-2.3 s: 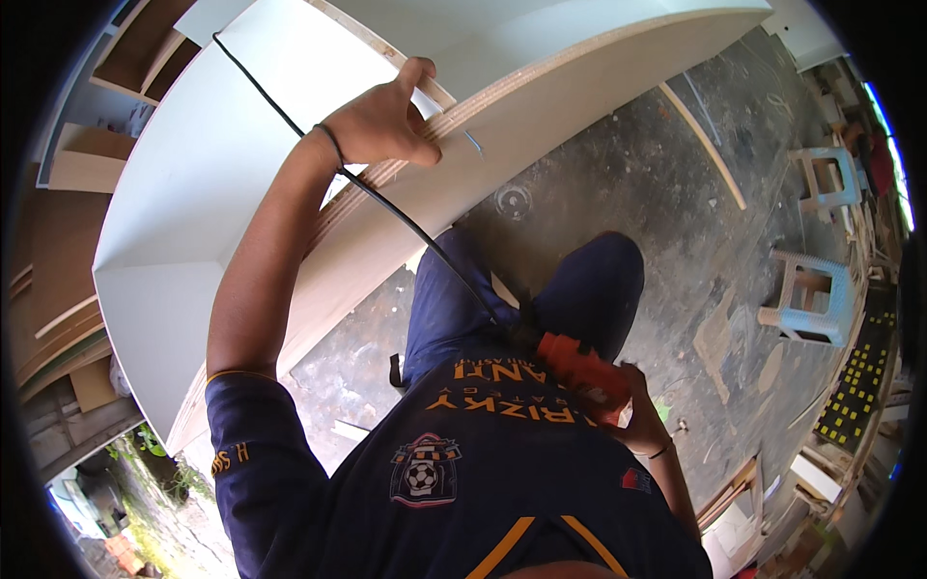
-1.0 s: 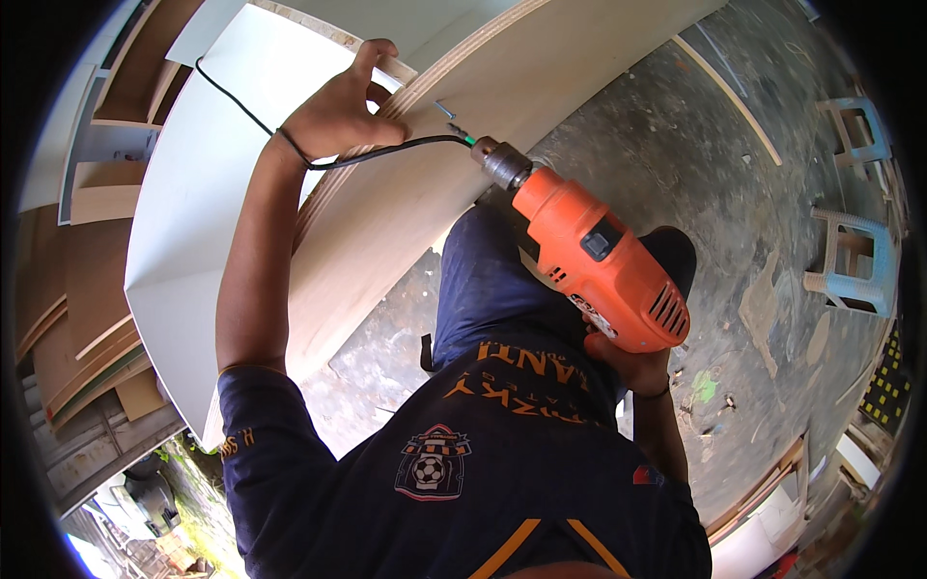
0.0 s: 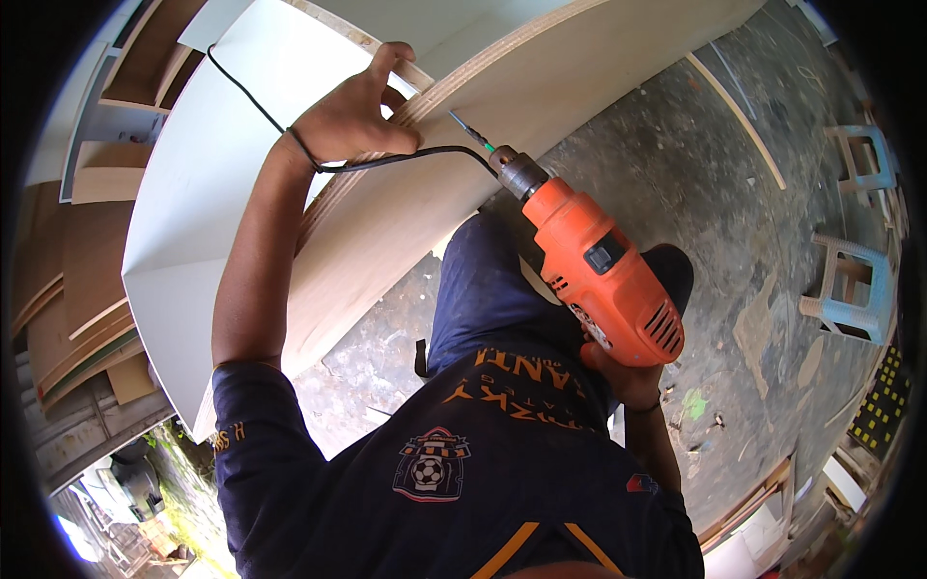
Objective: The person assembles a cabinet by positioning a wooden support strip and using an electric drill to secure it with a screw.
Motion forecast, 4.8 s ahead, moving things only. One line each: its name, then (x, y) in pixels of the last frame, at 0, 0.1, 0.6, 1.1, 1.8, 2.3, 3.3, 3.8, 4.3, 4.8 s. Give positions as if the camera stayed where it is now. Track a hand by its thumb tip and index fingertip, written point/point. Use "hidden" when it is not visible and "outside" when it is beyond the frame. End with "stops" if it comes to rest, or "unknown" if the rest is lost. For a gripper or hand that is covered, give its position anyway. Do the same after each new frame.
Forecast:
orange electric drill: (597, 268) (600, 268) (593, 280) (593, 293) (599, 288) (599, 293) (592, 295) (577, 303) (580, 309) (588, 307)
long plywood support strip: (306, 224) (304, 226) (304, 230) (307, 233) (307, 236) (307, 235) (306, 236) (306, 228) (309, 227) (410, 161)
left hand: (406, 137)/(409, 59) (407, 139)/(410, 60) (409, 144)/(407, 68) (406, 150)/(407, 68) (407, 154)/(412, 70) (407, 151)/(411, 68) (409, 156)/(411, 71) (402, 161)/(407, 74) (405, 178)/(406, 90) (413, 196)/(413, 103)
right hand: (592, 355)/(602, 321) (595, 349)/(600, 321) (577, 356)/(586, 332) (580, 359)/(581, 343) (583, 360)/(587, 337) (583, 359)/(589, 343) (580, 359)/(585, 337) (565, 356)/(572, 328) (524, 285)/(529, 259) (507, 275)/(510, 251)

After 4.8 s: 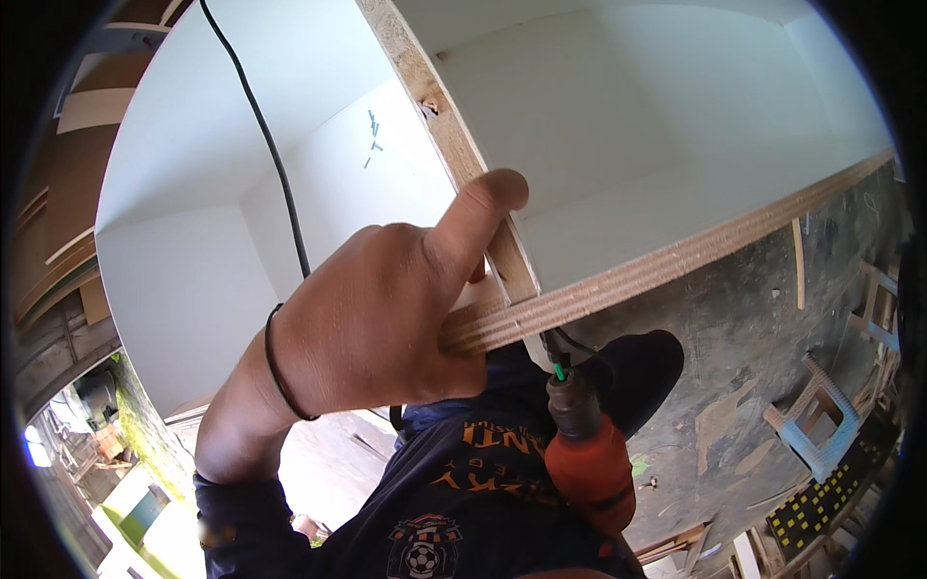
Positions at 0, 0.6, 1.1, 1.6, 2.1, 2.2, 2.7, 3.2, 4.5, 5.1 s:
orange electric drill: (589, 463) (589, 463) (591, 461) (608, 456) (623, 469) (625, 466) (610, 427) (596, 475) (590, 495) (606, 488)
long plywood support strip: (466, 308) (468, 295) (321, 385) hidden hidden hidden (293, 390) (269, 353) (270, 332) (272, 337)
left hand: (455, 354)/(498, 196) (449, 337)/(505, 181) (447, 324)/(501, 167) (464, 392)/(498, 244) (500, 405)/(524, 286) (501, 400)/(522, 281) (470, 319)/(496, 161) (486, 290)/(513, 110) (486, 271)/(508, 100) (490, 281)/(514, 111)
right hand: (523, 391)/(536, 367) (530, 389)/(543, 367) (547, 411)/(567, 388) (548, 431)/(570, 399) (575, 473)/(602, 435) (576, 472)/(604, 434) (579, 439)/(630, 427) (554, 500)/(589, 445) (551, 504)/(587, 447) (559, 505)/(595, 456)

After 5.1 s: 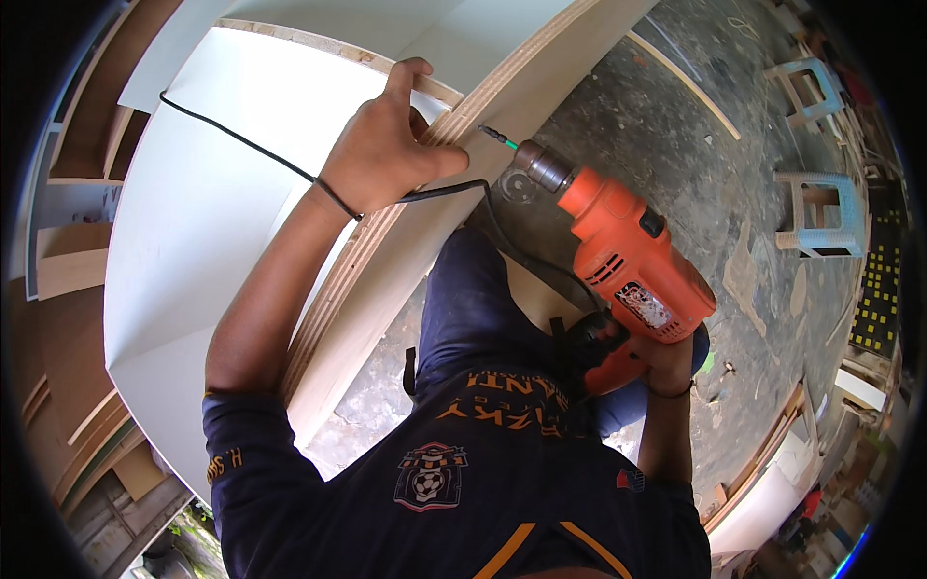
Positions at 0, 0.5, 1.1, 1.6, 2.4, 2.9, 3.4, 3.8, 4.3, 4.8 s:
orange electric drill: (633, 253) (634, 246) (632, 249) (637, 254) (671, 256) (575, 252) (557, 263) stops
long plywood support strip: (326, 292) (330, 287) (331, 294) (332, 291) (332, 295) (334, 294) (344, 306) (346, 315) (354, 321) (355, 323)
left hand: (455, 158)/(421, 82) (455, 162)/(421, 85) (456, 163)/(422, 86) (441, 158)/(422, 76) (454, 162)/(423, 87) (451, 161)/(423, 78) (465, 181)/(430, 77) (458, 195)/(423, 141) (458, 195)/(431, 154) (464, 186)/(437, 146)
right hand: (634, 348)/(629, 288) (639, 346)/(635, 287) (639, 353)/(631, 303) (644, 355)/(636, 300) (668, 326)/(658, 285) (578, 261)/(574, 253) (586, 269)/(591, 270) outside outside (366, 20)/outside

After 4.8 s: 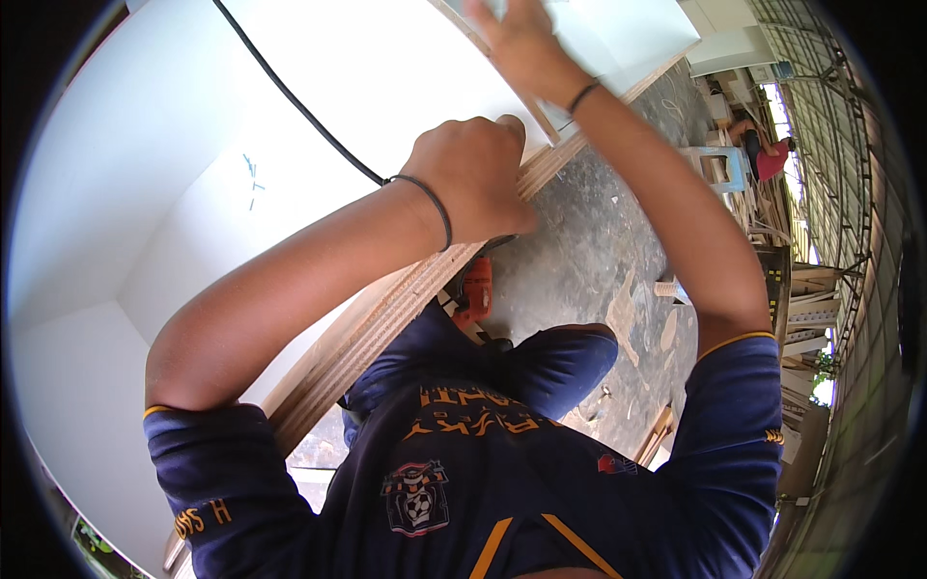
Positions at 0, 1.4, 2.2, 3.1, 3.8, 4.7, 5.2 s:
long plywood support strip: (343, 333) (320, 399) (348, 337) (231, 350) (259, 373) (306, 321) (337, 289)
left hand: (516, 210)/(491, 163) (518, 226)/(527, 197) (484, 207)/(488, 178) (445, 254)/(423, 197) (219, 401)/(221, 460) (199, 502)/(163, 515) (202, 506)/(168, 518)
right hand: (468, 8)/outside (471, 27)/outside (517, 189)/(520, 122) (549, 163)/(545, 128) (551, 166)/(544, 133) (521, 170)/(523, 136) (517, 179)/(511, 145)

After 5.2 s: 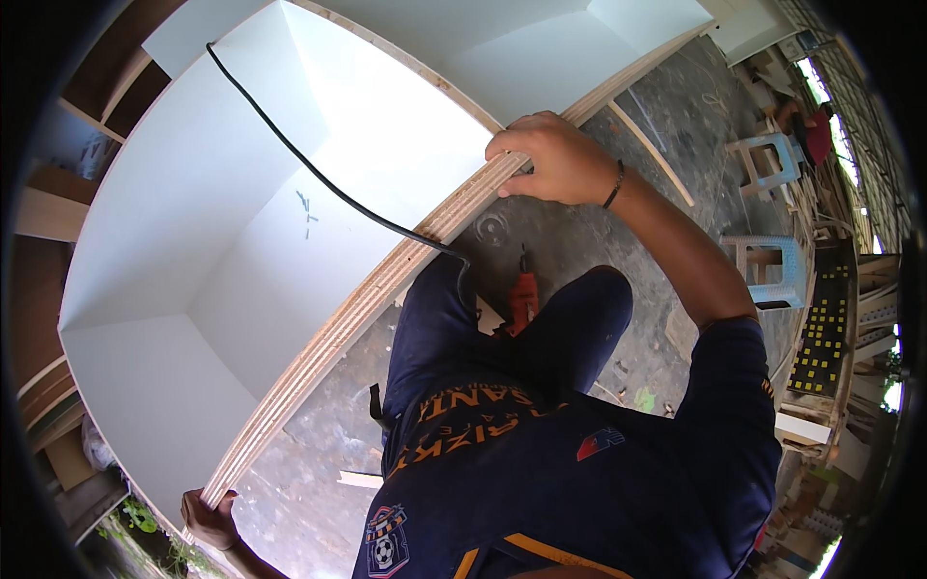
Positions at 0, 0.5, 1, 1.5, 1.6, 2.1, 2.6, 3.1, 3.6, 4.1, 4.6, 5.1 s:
long plywood support strip: (348, 308) (329, 313) (286, 376) (281, 401) (279, 402) (347, 319) (344, 307) (335, 313) (372, 297) (361, 281) (353, 269) (351, 253)
left hand: (234, 492)/(204, 500) (237, 471)/(201, 483) (237, 464)/(199, 483) (251, 484)/(213, 504) (248, 484)/(210, 506) (230, 493)/(200, 503) (225, 497)/(196, 505) (230, 495)/(195, 498) (473, 231)/(440, 111) (472, 198)/(468, 125) (472, 192)/(470, 134) (450, 199)/(456, 126)
right hand: (510, 190)/(496, 157) (510, 184)/(504, 148) (518, 174)/(522, 137) (549, 172)/(546, 137) (546, 169)/(542, 135) (521, 199)/(527, 150) (504, 198)/(513, 150) (505, 198)/(515, 153) (496, 191)/(510, 146) (500, 181)/(497, 126) (501, 176)/(501, 131) (517, 319)/(525, 326)

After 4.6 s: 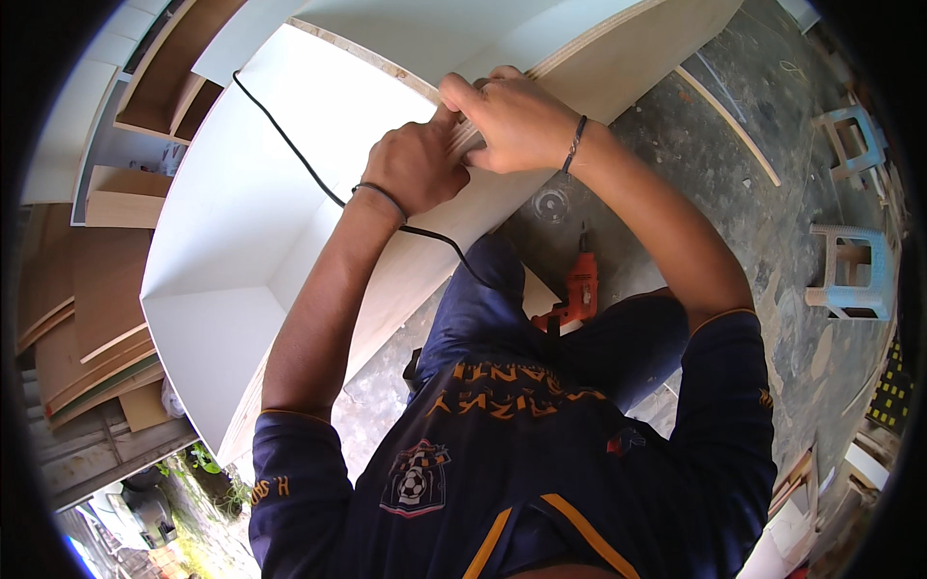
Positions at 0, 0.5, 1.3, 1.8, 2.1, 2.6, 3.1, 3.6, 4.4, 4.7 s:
orange electric drill: (581, 285) (572, 283) (609, 275) (622, 266) (607, 286) (607, 272) (612, 271) (614, 280) (596, 297) (600, 302)
left hand: (451, 168)/(445, 114) (429, 177)/(426, 109) (442, 171)/(440, 104) (437, 164)/(437, 97) (440, 169)/(440, 102) (437, 169)/(438, 103) (439, 171)/(439, 104) (438, 174)/(440, 107) (433, 183)/(436, 113) (434, 189)/(437, 118)
right hand: (477, 149)/(460, 106) (574, 297)/(584, 305) (609, 283)/(603, 276) (610, 344)/(619, 302) (603, 372)/(622, 326) (621, 356)/(622, 323) (624, 359)/(622, 327) (621, 359)/(626, 326) (625, 359)/(641, 316) (623, 354)/(639, 304)

